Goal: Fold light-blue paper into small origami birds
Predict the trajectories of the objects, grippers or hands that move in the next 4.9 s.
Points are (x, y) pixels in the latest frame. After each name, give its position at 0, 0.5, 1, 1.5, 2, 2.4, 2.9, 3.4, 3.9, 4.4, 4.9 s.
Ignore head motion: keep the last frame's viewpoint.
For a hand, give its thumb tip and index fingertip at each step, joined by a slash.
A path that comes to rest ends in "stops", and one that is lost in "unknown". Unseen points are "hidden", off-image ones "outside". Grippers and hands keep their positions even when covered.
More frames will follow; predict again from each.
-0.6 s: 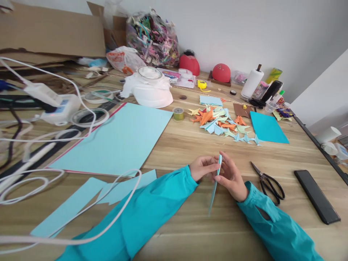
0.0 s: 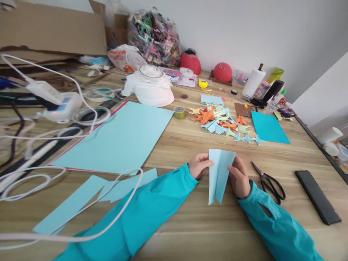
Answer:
small light-blue origami paper: (219, 175) (220, 176) (217, 176) (219, 176) (225, 152) (220, 162) (217, 169) (219, 177) (215, 179) stops
left hand: (217, 163)/(218, 161) (211, 156)/(206, 148) (211, 160)/(213, 159) (212, 160)/(213, 158) (219, 165)/(212, 149) (212, 158)/(209, 146) (207, 150)/(206, 143) (211, 154)/(210, 157) (211, 159)/(211, 159) stops
right hand: (228, 166)/(227, 154) (225, 163)/(224, 159) (227, 165)/(226, 158) (227, 163)/(226, 159) (235, 156)/(241, 157) (236, 155)/(245, 147) (223, 166)/(223, 166) (222, 160)/(222, 158) (222, 164)/(221, 156) (224, 168)/(216, 158) (224, 167)/(216, 162)

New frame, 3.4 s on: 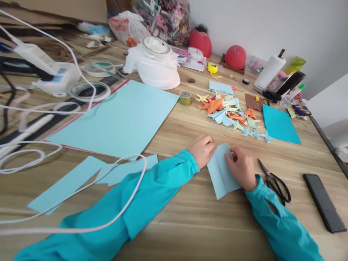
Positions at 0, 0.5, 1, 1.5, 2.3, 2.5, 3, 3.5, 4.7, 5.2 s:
right hand: (228, 155)/(228, 152) (228, 159)/(227, 150) (229, 163)/(221, 152) (229, 162)/(221, 155) (227, 166)/(218, 160) stops

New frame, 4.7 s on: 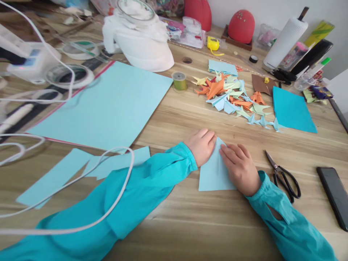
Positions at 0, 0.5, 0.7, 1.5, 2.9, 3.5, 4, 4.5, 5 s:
small light-blue origami paper: (217, 167) (217, 167) (217, 168) (218, 168) (219, 168) (216, 150) (218, 149) stops
left hand: (217, 143)/(215, 139) (215, 144)/(218, 138) (216, 144)/(219, 138) (219, 152)/(220, 138) (221, 148)/(222, 137) (228, 154)/(227, 142) (230, 148)/(226, 133) (223, 154)/(222, 143) (224, 149)/(224, 142)
right hand: (229, 159)/(218, 153) (229, 159)/(218, 153) (228, 159)/(219, 153) (232, 157)/(217, 153) (229, 161)/(230, 152) (224, 161)/(222, 151) (219, 164)/(220, 152) (226, 157)/(225, 147) (225, 140)/(222, 134)

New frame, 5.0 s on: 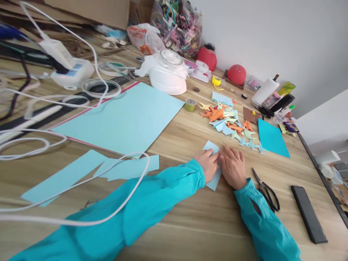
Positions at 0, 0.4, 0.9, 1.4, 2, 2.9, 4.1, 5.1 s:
small light-blue origami paper: (216, 164) (215, 164) (217, 163) (218, 164) (216, 163) (214, 171) (216, 173) (215, 174)
left hand: (220, 165)/(219, 158) (219, 164)/(218, 160) (220, 165)/(218, 159) (218, 166)/(219, 161) (218, 165)/(218, 162) (211, 154)/(214, 152) (215, 159)/(220, 156) (217, 162)/(219, 161)
right hand: (221, 156)/(219, 151) (220, 155)/(218, 149) (225, 169)/(222, 161) (225, 168)/(222, 160) (219, 152)/(218, 149) (221, 155)/(218, 151) stops

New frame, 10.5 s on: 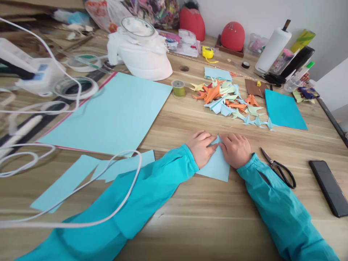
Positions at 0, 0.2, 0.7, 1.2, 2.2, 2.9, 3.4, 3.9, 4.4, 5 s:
small light-blue origami paper: (217, 161) (217, 161) (216, 160) (217, 160) (215, 159) (213, 154) (221, 164) (224, 169) (235, 151) (233, 148)
left hand: (216, 149)/(218, 146) (217, 148)/(218, 146) (217, 149)/(218, 146) (217, 149)/(218, 145) (208, 152)/(211, 147) (209, 148)/(215, 140) (220, 152)/(221, 145) (225, 162)/(223, 152) (227, 166)/(225, 153) (227, 167)/(225, 156)
right hand: (220, 143)/(219, 135) (219, 144)/(218, 136) (222, 141)/(219, 136) (225, 142)/(220, 135) (223, 142)/(219, 134) (225, 148)/(227, 146) (227, 146)/(225, 141) (221, 150)/(220, 145) (222, 147)/(220, 138) (221, 142)/(220, 133)

